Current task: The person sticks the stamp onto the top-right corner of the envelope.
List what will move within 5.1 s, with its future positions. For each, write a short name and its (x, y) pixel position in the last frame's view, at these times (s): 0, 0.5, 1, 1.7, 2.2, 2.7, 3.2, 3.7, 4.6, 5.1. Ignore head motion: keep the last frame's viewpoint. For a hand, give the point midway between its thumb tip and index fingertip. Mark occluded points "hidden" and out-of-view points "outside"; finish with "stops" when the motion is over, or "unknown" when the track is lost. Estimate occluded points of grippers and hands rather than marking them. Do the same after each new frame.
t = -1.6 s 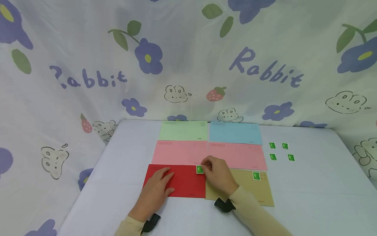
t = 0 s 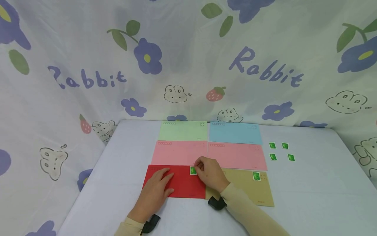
left hand: (167, 185) (167, 185) (167, 184) (167, 185) (167, 184) (167, 185) (167, 184) (167, 184) (169, 182) (173, 179)
right hand: (188, 169) (187, 169) (188, 169) (188, 169) (187, 169) (187, 170) (189, 167) (196, 163) (213, 158) (223, 155)

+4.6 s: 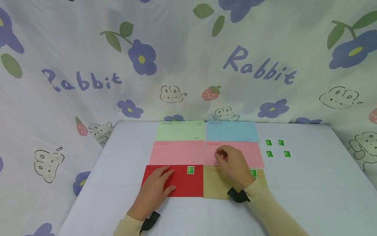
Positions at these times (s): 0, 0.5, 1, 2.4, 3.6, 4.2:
left hand: (167, 181) (171, 178) (178, 175) (193, 164) (204, 158) (208, 154)
right hand: (210, 156) (219, 153) (227, 151) (242, 147) (251, 144) (255, 143)

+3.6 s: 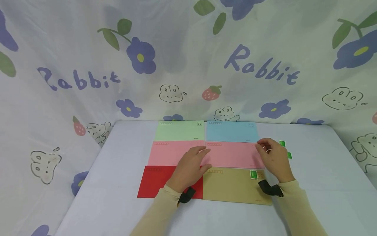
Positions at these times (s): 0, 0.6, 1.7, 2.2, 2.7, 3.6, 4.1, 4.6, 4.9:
left hand: (204, 159) (208, 155) (216, 153) (217, 153) (216, 154) (217, 156) stops
right hand: (252, 145) (256, 144) (263, 143) (263, 145) (264, 150) (266, 155) stops

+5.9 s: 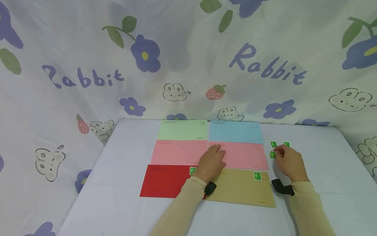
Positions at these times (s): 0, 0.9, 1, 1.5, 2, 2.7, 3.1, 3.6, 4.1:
green postage stamp: (273, 155) (271, 152) (270, 151) (267, 148) (263, 147) (259, 146) (256, 145) stops
right hand: (272, 154) (269, 151) (269, 150) (266, 146) (261, 144) (257, 142) (253, 142) (251, 143) (250, 144)

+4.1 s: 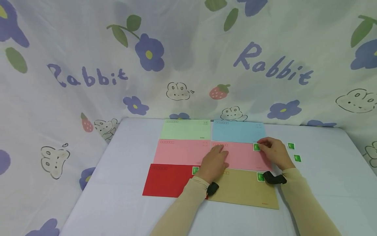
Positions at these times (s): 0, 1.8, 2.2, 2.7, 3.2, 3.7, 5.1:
right hand: (254, 144) (252, 145) (251, 145) (251, 145) (252, 144) (254, 143) (264, 144)

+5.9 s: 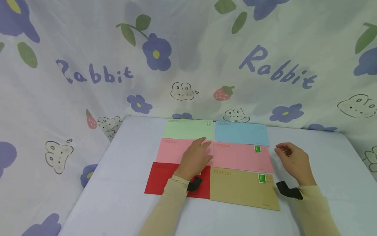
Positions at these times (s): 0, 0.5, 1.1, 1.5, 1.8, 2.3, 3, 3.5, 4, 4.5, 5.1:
left hand: (205, 151) (198, 150) (190, 149) (188, 148) (187, 149) (186, 149) (183, 149) (182, 150) (180, 152) stops
right hand: (273, 148) (276, 150) (280, 151) (284, 151) (287, 152) (292, 156) (295, 159) stops

